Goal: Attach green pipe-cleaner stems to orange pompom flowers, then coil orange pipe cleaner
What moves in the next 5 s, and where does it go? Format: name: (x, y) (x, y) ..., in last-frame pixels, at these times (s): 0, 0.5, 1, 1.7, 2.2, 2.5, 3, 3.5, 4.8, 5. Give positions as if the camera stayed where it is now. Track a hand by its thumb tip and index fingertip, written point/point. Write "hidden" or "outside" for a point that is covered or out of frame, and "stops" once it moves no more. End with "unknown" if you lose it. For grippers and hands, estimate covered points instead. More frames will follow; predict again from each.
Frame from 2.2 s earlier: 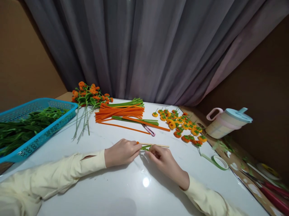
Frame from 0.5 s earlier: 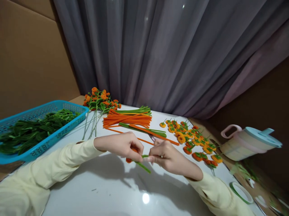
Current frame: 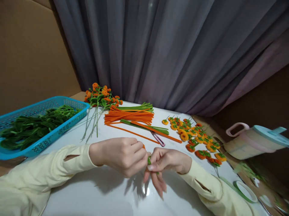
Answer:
orange pompom flower with green pipe-cleaner stem: (145, 153) (137, 151) (138, 145) (150, 149) (144, 157) (142, 146) (139, 148) (143, 146) (144, 157) (144, 156)
left hand: (145, 160)/(135, 162) (144, 156)/(134, 160) (147, 147)/(144, 151) (147, 145)/(145, 148) (143, 155)/(136, 158) (148, 153)/(146, 152) (144, 146)/(142, 152) (149, 153)/(145, 154) (147, 153)/(147, 158) (148, 149)/(150, 154)
right hand: (150, 166)/(146, 184) (160, 152)/(155, 156) (152, 142)/(151, 145) (149, 152)/(149, 166) (159, 163)/(155, 165) (161, 150)/(159, 154) (151, 144)/(150, 145) (156, 146)/(156, 152) (151, 157)/(151, 162) (149, 156)/(150, 163)

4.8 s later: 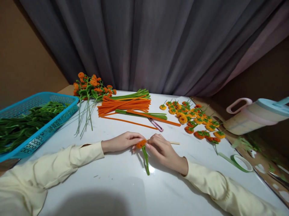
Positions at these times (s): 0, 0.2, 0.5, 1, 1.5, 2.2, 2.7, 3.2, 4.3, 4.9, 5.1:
orange pompom flower with green pipe-cleaner stem: (142, 145) (142, 144) (145, 139) (145, 144) (145, 145) (145, 147) (142, 153) (139, 140) (138, 148) (145, 153) (146, 155)
thin wooden stick: (171, 143) (171, 143) (171, 143) (156, 137) (162, 140) stops
left hand: (145, 140)/(145, 145) (145, 136)/(148, 140) (144, 141)/(150, 138) (141, 148)/(151, 140) (142, 149)/(152, 138) (144, 147)/(151, 148) (148, 148)/(148, 152) (143, 139)/(141, 138) (143, 148)/(143, 146) (142, 151)/(144, 154) (140, 161)/(146, 162)
right hand: (149, 144)/(149, 148) (146, 143)/(148, 149) (148, 139)/(151, 149) (147, 143)/(152, 153) (146, 145)/(151, 155) (147, 149)/(153, 157) (152, 158)/(146, 157) (148, 142)/(147, 140) (146, 150)/(149, 151) (150, 156)/(146, 161) (150, 164)/(147, 172)

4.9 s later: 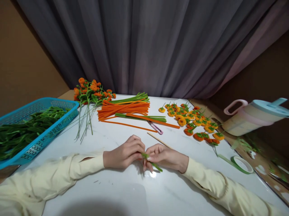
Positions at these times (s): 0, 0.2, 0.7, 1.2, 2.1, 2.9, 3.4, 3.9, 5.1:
orange pompom flower with green pipe-cleaner stem: (144, 156) (146, 158) (139, 165) (137, 159) (134, 156) (132, 159) (131, 155) (131, 154) (130, 152)
left hand: (142, 154)/(144, 158) (140, 164)/(146, 165) (144, 159)/(142, 166) (147, 153)/(143, 159) (146, 152)/(141, 164) (146, 156)/(142, 163) (146, 152)/(138, 161) (144, 150)/(132, 160) (144, 148)/(141, 155)
right hand: (149, 159)/(146, 164) (149, 167)/(147, 176) (145, 169)/(146, 179) (150, 155)/(144, 149) (147, 152)/(146, 159) (150, 155)/(151, 161) (148, 157)/(146, 169) (144, 159)/(146, 168) (152, 150)/(149, 151)

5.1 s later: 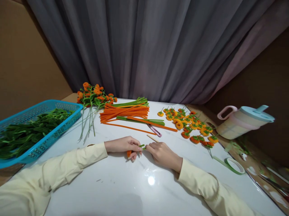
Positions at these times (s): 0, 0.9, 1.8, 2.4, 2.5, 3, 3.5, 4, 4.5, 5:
orange pompom flower with green pipe-cleaner stem: (131, 152) (134, 151) (139, 146) (140, 145) (141, 145) (139, 144) (139, 145) (139, 145) (140, 143) (142, 144)
left hand: (145, 148)/(141, 155) (142, 147)/(138, 152) (143, 149)/(141, 148) (141, 146)/(145, 140) (142, 147)/(146, 141) (143, 140)/(146, 142) (144, 142)/(144, 144) (142, 141)/(143, 142) (143, 136)/(143, 140) (145, 142)/(143, 150)
right hand: (152, 151)/(148, 152) (146, 152)/(147, 155) (148, 149)/(142, 150) (142, 152)/(143, 159) (142, 151)/(143, 157) (143, 146)/(143, 153) (143, 146)/(144, 152) (145, 145)/(146, 151) (144, 144)/(145, 146) (143, 149)/(145, 155)

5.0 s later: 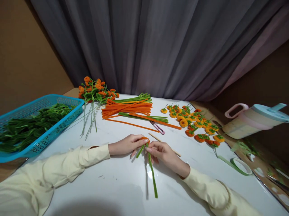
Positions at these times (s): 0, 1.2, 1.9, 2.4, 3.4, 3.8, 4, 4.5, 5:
orange pompom flower with green pipe-cleaner stem: (144, 142) (149, 153) (149, 149) (149, 158) (151, 163) (155, 162) (154, 168) (151, 152) (148, 142)
left hand: (148, 140)/(146, 148) (153, 156)/(149, 150) (148, 151)/(141, 157) (136, 156)/(139, 161) (141, 160)/(137, 165) (142, 158)/(141, 162) (142, 164)/(143, 171) (152, 151)/(152, 151) (152, 144)/(150, 146)
right hand: (146, 147)/(148, 153) (151, 157)/(157, 165) (152, 151)/(151, 153) (149, 159)/(146, 159) (146, 166)/(149, 175) (150, 164)/(153, 172) (151, 174)/(153, 180) (152, 144)/(152, 149) (148, 145)/(151, 154)

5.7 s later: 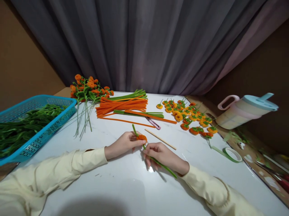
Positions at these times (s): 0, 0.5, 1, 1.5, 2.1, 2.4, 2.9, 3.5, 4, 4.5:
orange pompom flower with green pipe-cleaner stem: (142, 139) (140, 137) (140, 137) (135, 124) (139, 123) (137, 128) (137, 131) (138, 129) (139, 124) (137, 135)
left hand: (147, 142)/(145, 144) (145, 136)/(143, 141) (145, 135)/(143, 140) (134, 125)/(140, 118) (138, 120)/(136, 119) (142, 127)/(141, 128) (140, 129)/(140, 132) (141, 121)/(140, 129) (135, 130)/(140, 127) (136, 136)/(139, 138)
right hand: (142, 149)/(147, 158) (142, 149)/(150, 158) (143, 149)/(149, 157) (146, 116)/(147, 134) (137, 131)/(143, 138) (138, 137)/(135, 144) (150, 132)/(144, 139) (151, 132)/(145, 137) (144, 126)/(142, 130) (138, 133)/(141, 135)

